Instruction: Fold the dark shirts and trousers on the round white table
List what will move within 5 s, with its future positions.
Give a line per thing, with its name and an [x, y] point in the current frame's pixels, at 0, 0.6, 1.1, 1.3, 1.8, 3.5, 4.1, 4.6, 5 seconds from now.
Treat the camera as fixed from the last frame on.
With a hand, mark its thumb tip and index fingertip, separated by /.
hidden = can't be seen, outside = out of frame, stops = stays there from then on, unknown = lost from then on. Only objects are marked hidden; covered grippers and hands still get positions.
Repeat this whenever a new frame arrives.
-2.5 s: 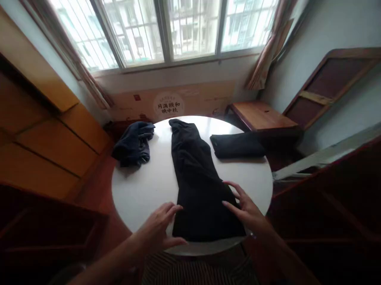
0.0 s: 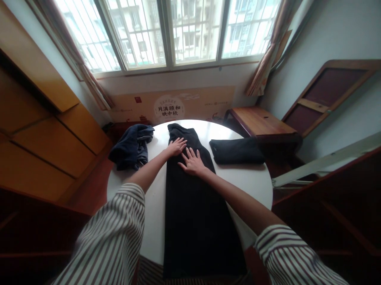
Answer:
black trousers: [192, 180] [191, 175] [191, 177] [191, 177] [192, 183] [188, 158] [186, 156] [186, 156] [186, 142]
left hand: [185, 146]/[186, 141] [184, 133]/[183, 130] [179, 165]/[184, 165] [166, 265]/[179, 243] [170, 262]/[178, 258] [176, 134]/[172, 135] [177, 141]/[178, 136] [179, 131]/[173, 131] [181, 110]/[176, 106]
right hand: [178, 166]/[181, 154] [179, 231]/[165, 205] [193, 239]/[180, 211] [230, 272]/[205, 239] [239, 259]/[222, 249] [187, 135]/[193, 136] [178, 185]/[177, 165] [187, 176]/[184, 164] [191, 132]/[198, 120]

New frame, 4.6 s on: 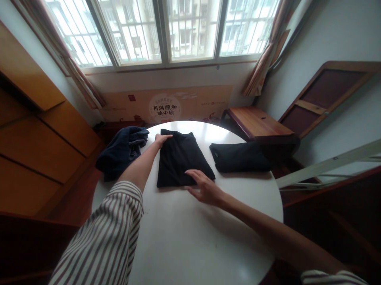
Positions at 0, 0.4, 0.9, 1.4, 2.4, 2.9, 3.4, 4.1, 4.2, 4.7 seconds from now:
black trousers: [183, 159] [183, 145] [178, 166] [180, 194] [184, 191] [184, 194] [183, 194] [183, 196] stops
left hand: [176, 134]/[169, 134] [179, 111]/[174, 107] [162, 189]/[168, 179] [163, 255]/[169, 225] [176, 157]/[179, 157] [177, 159]/[181, 158] [177, 160]/[181, 158] [186, 169]/[183, 175] [185, 168]/[183, 175] [195, 185]/[195, 181]
right hand: [186, 188]/[183, 173] [190, 136]/[197, 123] [204, 168]/[199, 166] [226, 232]/[210, 227] [190, 161]/[190, 162] [190, 168]/[192, 171] [190, 169]/[194, 173] [187, 176]/[195, 180] [188, 177]/[195, 180] [192, 162]/[195, 167]

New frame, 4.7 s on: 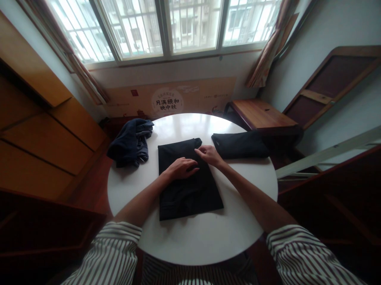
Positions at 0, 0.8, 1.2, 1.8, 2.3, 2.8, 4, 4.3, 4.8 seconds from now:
black trousers: [188, 181] [186, 172] [186, 170] [186, 172] [187, 177] stops
left hand: [198, 170]/[198, 167] [210, 187]/[201, 182] [209, 180]/[204, 182] [212, 185]/[206, 185] [176, 202]/[173, 194] [170, 207]/[175, 199] [201, 189]/[205, 186] [204, 197]/[206, 197] [168, 225]/[175, 201]
right hand: [195, 150]/[198, 155] [196, 139]/[197, 143] [197, 145]/[196, 144] [192, 136]/[192, 137] [187, 135]/[188, 135] [160, 148]/[162, 148] [193, 145]/[196, 150] [193, 143]/[194, 145] [210, 218]/[199, 189]

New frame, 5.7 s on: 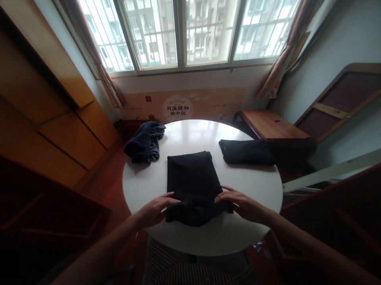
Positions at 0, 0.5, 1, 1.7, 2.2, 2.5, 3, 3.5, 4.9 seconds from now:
black trousers: [195, 188] [191, 163] [191, 168] [191, 177] [190, 180] [189, 188] [194, 200] [201, 195] [245, 150]
left hand: [170, 208]/[179, 203] [173, 154]/[174, 161] [185, 159]/[185, 152] [183, 169]/[175, 169] [193, 168]/[189, 167] [186, 174]/[189, 167] [185, 187]/[187, 184] [190, 186]/[196, 176] [246, 151]/[244, 144]
right hand: [227, 202]/[217, 202] [202, 150]/[203, 154] [188, 159]/[188, 152] [213, 155]/[216, 158] [204, 166]/[211, 161] [202, 167]/[203, 166] [217, 184]/[210, 172] [221, 185]/[214, 160] [245, 143]/[241, 139]

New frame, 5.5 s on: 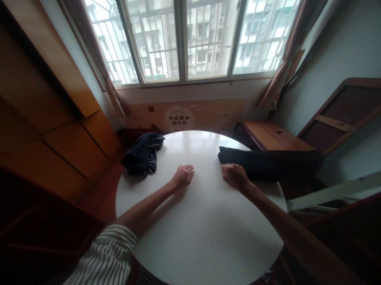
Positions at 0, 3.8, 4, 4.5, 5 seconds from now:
navy button-up shirt: [141, 156] [181, 193] [185, 193] [191, 219] [208, 193]
left hand: [194, 172]/[196, 169] [168, 150]/[171, 146] [172, 158]/[175, 153] [149, 202]/[152, 203] [175, 116]/[177, 113]
right hand: [227, 170]/[224, 174] [231, 160]/[231, 159] [201, 171]/[195, 154] [230, 219]/[239, 224] [210, 128]/[210, 123]

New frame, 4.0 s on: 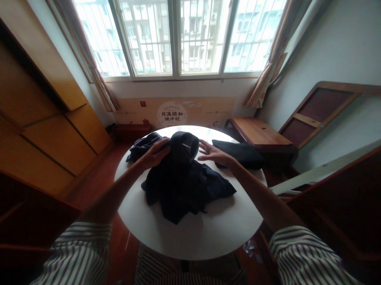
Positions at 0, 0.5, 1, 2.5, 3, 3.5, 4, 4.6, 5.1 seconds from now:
navy button-up shirt: [182, 180] [189, 201] [202, 181] [193, 182] [192, 182] [191, 182] [188, 182] stops
left hand: [171, 148]/[173, 144] [150, 187]/[153, 189] [172, 109]/[173, 107] [169, 158]/[169, 156] [150, 137]/[150, 137] [159, 150]/[161, 146] [144, 244]/[152, 234] [142, 235]/[146, 231] [127, 232]/[141, 220]
right hand: [197, 159]/[191, 145] [222, 196]/[229, 200] [204, 121]/[204, 116] [174, 208]/[168, 196] [172, 208]/[166, 193] [172, 210]/[166, 193] [242, 245]/[223, 228] [242, 225]/[233, 226] [255, 224]/[242, 223]

